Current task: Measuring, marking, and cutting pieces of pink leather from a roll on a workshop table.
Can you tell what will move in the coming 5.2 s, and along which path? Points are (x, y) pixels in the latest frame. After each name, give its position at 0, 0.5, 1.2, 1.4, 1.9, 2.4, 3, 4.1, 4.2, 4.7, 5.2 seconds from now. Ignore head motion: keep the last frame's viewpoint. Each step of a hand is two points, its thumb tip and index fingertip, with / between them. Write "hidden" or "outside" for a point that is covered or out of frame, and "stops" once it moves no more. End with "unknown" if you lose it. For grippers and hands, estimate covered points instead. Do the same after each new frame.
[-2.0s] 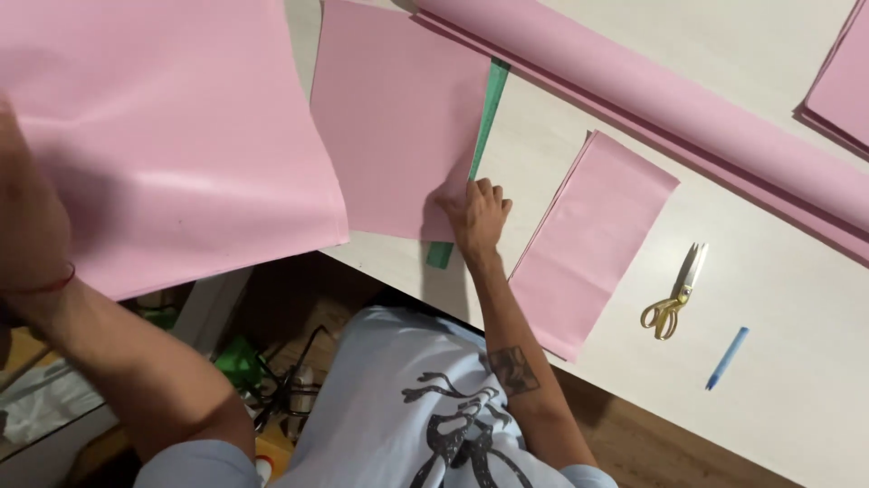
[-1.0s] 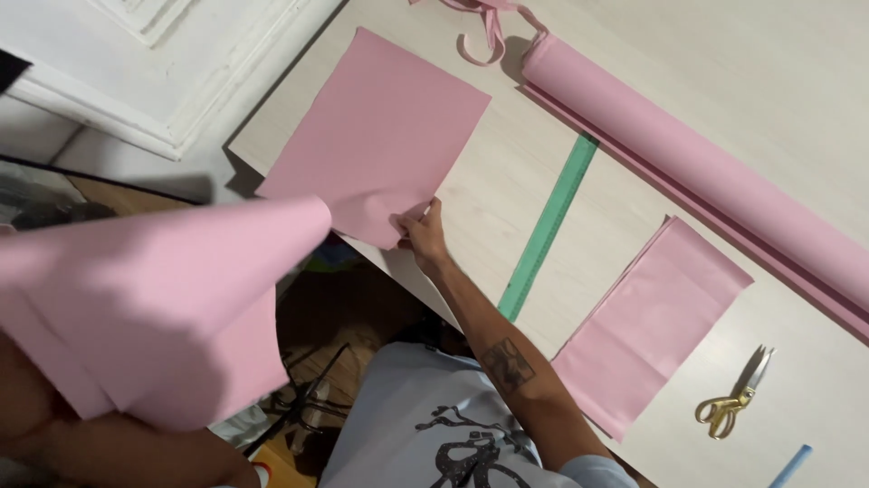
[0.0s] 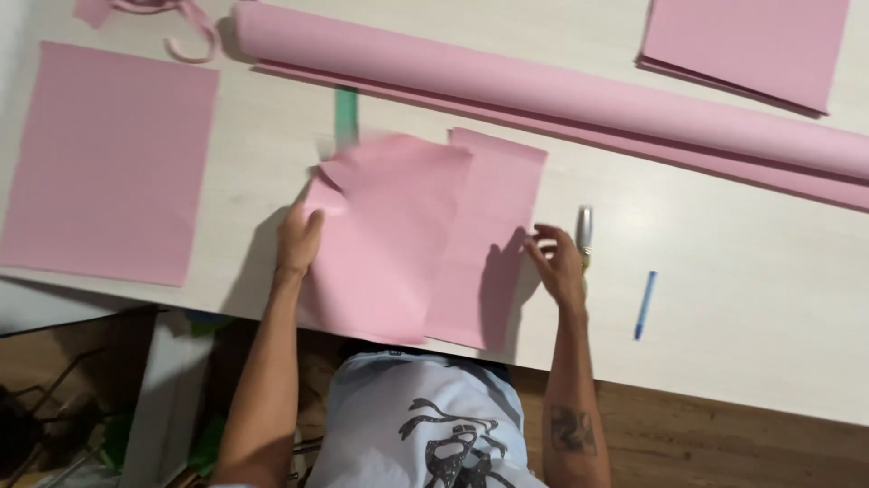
wide pink leather panels: (383, 241) (380, 234) (378, 173) (348, 218) (421, 228) (412, 225) (488, 192) (569, 60) (550, 46) (513, 56) (512, 55)
narrow pink leather panels: (489, 237) (492, 219) (417, 220) (382, 220) (404, 225) (425, 229) (500, 186) (623, 2) outside (546, 22) (544, 24)
stack of large pink leather squares: (744, 43) (744, 43) (744, 43) (744, 43) (744, 43) (744, 43) (744, 43) (744, 43) (744, 43) outside outside
left hand: (320, 207)/(314, 199) (330, 236)/(318, 222) (345, 205)/(333, 182) (346, 213)/(331, 194) (380, 230)/(359, 206) (379, 248)/(372, 252) (435, 221)/(436, 215) (510, 89)/(510, 86) (496, 84)/(495, 80) (468, 95)/(466, 89) (467, 95)/(464, 92)
right hand: (525, 238)/(537, 224) (511, 163)/(528, 143) (463, 163)/(459, 154) (430, 143)/(438, 145) (457, 161)/(478, 139) (494, 217)/(494, 201) (685, 119)/(676, 108) (757, 6)/outside (746, 15)/outside outside (738, 5)/(737, 2)

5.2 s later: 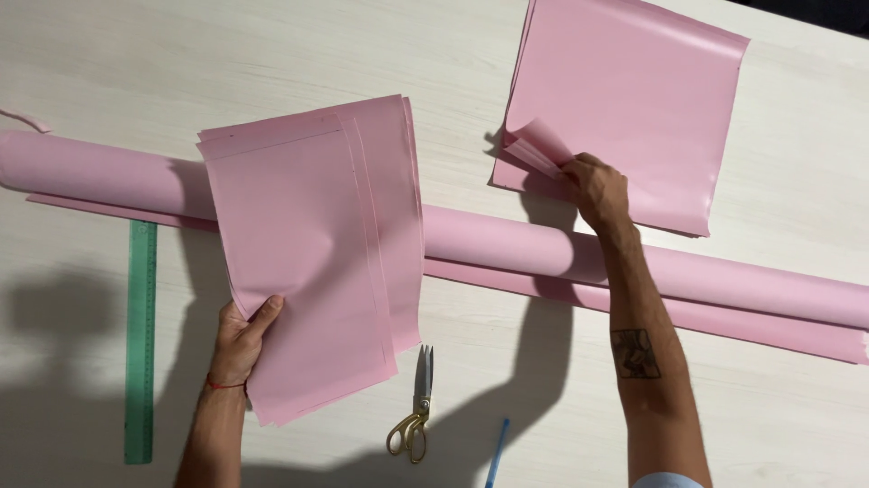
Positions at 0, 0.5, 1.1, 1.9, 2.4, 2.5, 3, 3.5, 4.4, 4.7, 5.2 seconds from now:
wide pink leather panels: (333, 247) (337, 250) (337, 255) (337, 250) (337, 255) (338, 253) (340, 261) (341, 260) (340, 269) (334, 260) (476, 161)
narrow pink leather panels: (299, 268) (306, 269) (306, 272) (307, 267) (307, 270) (307, 268) (310, 277) (309, 274) (310, 282) (304, 275) (433, 174)
stack of large pink leather squares: (622, 111) (619, 111) (622, 112) (627, 109) (624, 117) (622, 112) (616, 123) (622, 123) (620, 132) (635, 122) (717, 122)
left hand: (276, 300)/(282, 289) (278, 301)/(284, 288) (278, 300)/(283, 285) (279, 298)/(284, 285) (278, 299)/(283, 285) (279, 299)/(285, 285) (278, 303)/(283, 288) (277, 301)/(281, 285) (276, 305)/(281, 288) (270, 305)/(276, 288) (385, 222)/(390, 209)
right hand: (561, 176)/(562, 171) (585, 159)/(583, 151) (580, 165)/(578, 163) (563, 183)/(564, 179) (587, 170)/(592, 173) (584, 171)/(589, 174) (585, 165)/(571, 133) (556, 183)/(556, 179) (553, 184)/(547, 175) (597, 152)/(598, 159) (637, 257)/(553, 197)

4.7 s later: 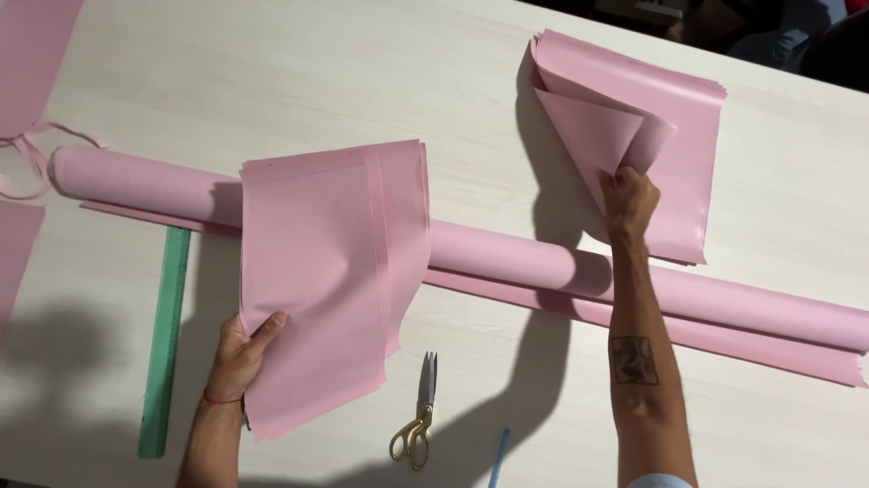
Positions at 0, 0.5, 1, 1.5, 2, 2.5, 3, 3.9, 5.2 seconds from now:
wide pink leather panels: (344, 278) (480, 183) (551, 135) (600, 174) (605, 161) (568, 202) stops
narrow pink leather panels: (314, 291) (438, 195) (537, 151) (596, 188) (601, 176) (567, 211) stops
stack of large pink leather squares: (627, 146) (669, 133) (669, 133) (608, 108) (607, 104) (473, 261) stops
pink leather roll: (455, 249) (455, 249) (455, 249) (455, 249) (455, 249) (455, 249) (409, 321) (423, 336) (372, 344)
green plastic ruler: (164, 343) (164, 343) (164, 343) (164, 343) (164, 343) (164, 343) (164, 343) outside outside
gold-handled scissors: (421, 418) (421, 418) (421, 418) (421, 418) (421, 418) (421, 418) (421, 418) (421, 418) outside
blue pen: (498, 461) (498, 461) (498, 461) (498, 461) (498, 461) (498, 461) (498, 461) (498, 461) outside
left hand: (281, 319)/(287, 304) (393, 239)/(397, 227) (546, 174)/(541, 189) (507, 252)/(514, 195) (505, 229)/(505, 195) (478, 278)/(476, 223) (357, 346)/(355, 283) outside (257, 416)/(272, 389)
right hand: (598, 177)/(599, 185) (634, 274)/(553, 217) (619, 191)/(651, 163) (682, 215)/(719, 207) (670, 209)/(690, 208) (568, 294)/(582, 272) (519, 346)/(529, 300) (514, 486)/(541, 477) (383, 427)/(384, 421)

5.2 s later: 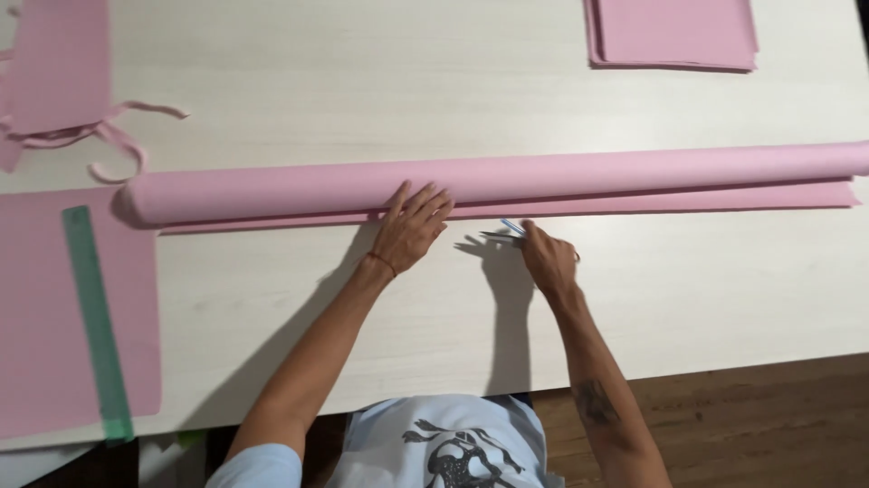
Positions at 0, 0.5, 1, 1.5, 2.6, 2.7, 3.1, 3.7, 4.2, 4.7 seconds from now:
pink leather roll: (496, 179) (470, 136) (464, 132) (438, 88) (451, 103) stops
green plastic ruler: (96, 323) (96, 323) (96, 323) (96, 323) (96, 323) (96, 323) (96, 323) (96, 323) (96, 323) outside
gold-handled scissors: (523, 243) (497, 234) (515, 339) (496, 369) (580, 298) (596, 293) (568, 288) (524, 284) (404, 289) (385, 294)
blue pen: (516, 228) (478, 232) (503, 333) (478, 363) (567, 276) (594, 271) (560, 264) (528, 263) (410, 267) (398, 274)
left hand: (439, 224)/(445, 203) (412, 124)/(416, 86) (439, 180)/(452, 140) (421, 101)/(413, 64) (376, 189)/(356, 150) (359, 219)/(335, 186) (337, 284)/(309, 261) (362, 328)/(349, 301) (346, 359)/(343, 347) (154, 360)/(117, 352)
right hand: (526, 234)/(526, 230) (501, 225)/(504, 230) (520, 328)/(523, 329) (497, 364)/(497, 358) (570, 295)/(572, 276) (586, 293)/(594, 272) (557, 289)/(568, 260) (529, 285)/(537, 258) (430, 284)/(427, 252) (418, 289)/(414, 259)

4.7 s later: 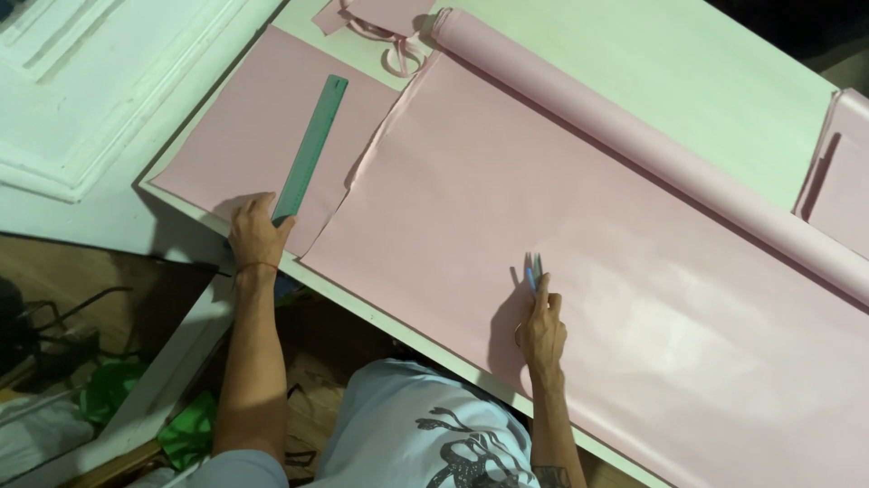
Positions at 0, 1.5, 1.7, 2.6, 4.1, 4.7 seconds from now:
green plastic ruler: (304, 163) (565, 289) (641, 345) outside outside outside
gold-handled scissors: (536, 291) (455, 273) (455, 273) hidden hidden hidden
blue pen: (531, 279) (550, 383) (571, 421) outside outside outside
left hand: (292, 221)/(273, 196) (506, 361)/(512, 345) (542, 391)/(551, 374) (761, 465)/(771, 398) (722, 458)/(748, 379) (728, 463)/(756, 385)
right hand: (534, 303)/(548, 275) (511, 387)/(530, 398) (531, 422)/(548, 430) outside outside outside

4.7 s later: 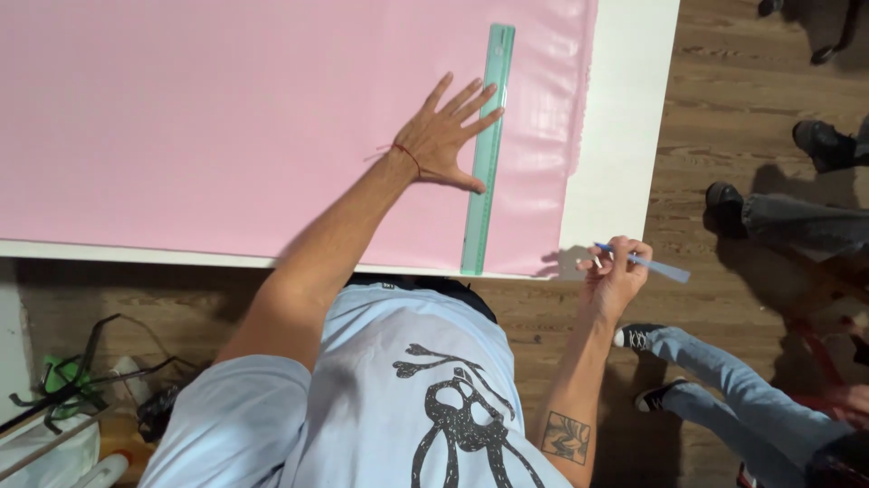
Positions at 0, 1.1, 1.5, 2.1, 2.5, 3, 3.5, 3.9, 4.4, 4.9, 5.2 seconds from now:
green plastic ruler: (487, 149) (514, 153) (515, 149) (517, 146) (518, 142) (518, 148) (383, 128) (299, 115) (321, 75) (317, 75) (326, 84)
blue pen: (644, 263) (564, 92) (564, 91) (565, 85) (566, 76) (583, 97) (608, 136) (567, 192) (446, 169) (436, 173) (438, 171)
left hand: (482, 200)/(500, 112) (509, 194)/(525, 118) (510, 194)/(526, 117) (513, 191)/(526, 119) (516, 188)/(526, 119) (512, 193)/(531, 113) (380, 170)/(396, 78) (301, 154)/(311, 58) (317, 114)/(333, 18) (319, 93)/outside (323, 106)/(335, 17)
right hand: (626, 241)/(622, 246) (551, 65)/(558, 78) (551, 63)/(558, 76) (552, 58)/(561, 72) (553, 49)/(565, 63) (571, 69)/(577, 80) (592, 108)/(595, 116) (550, 181)/(559, 176) (426, 176)/(455, 168) (416, 177)/(444, 173) (420, 180)/(441, 177)

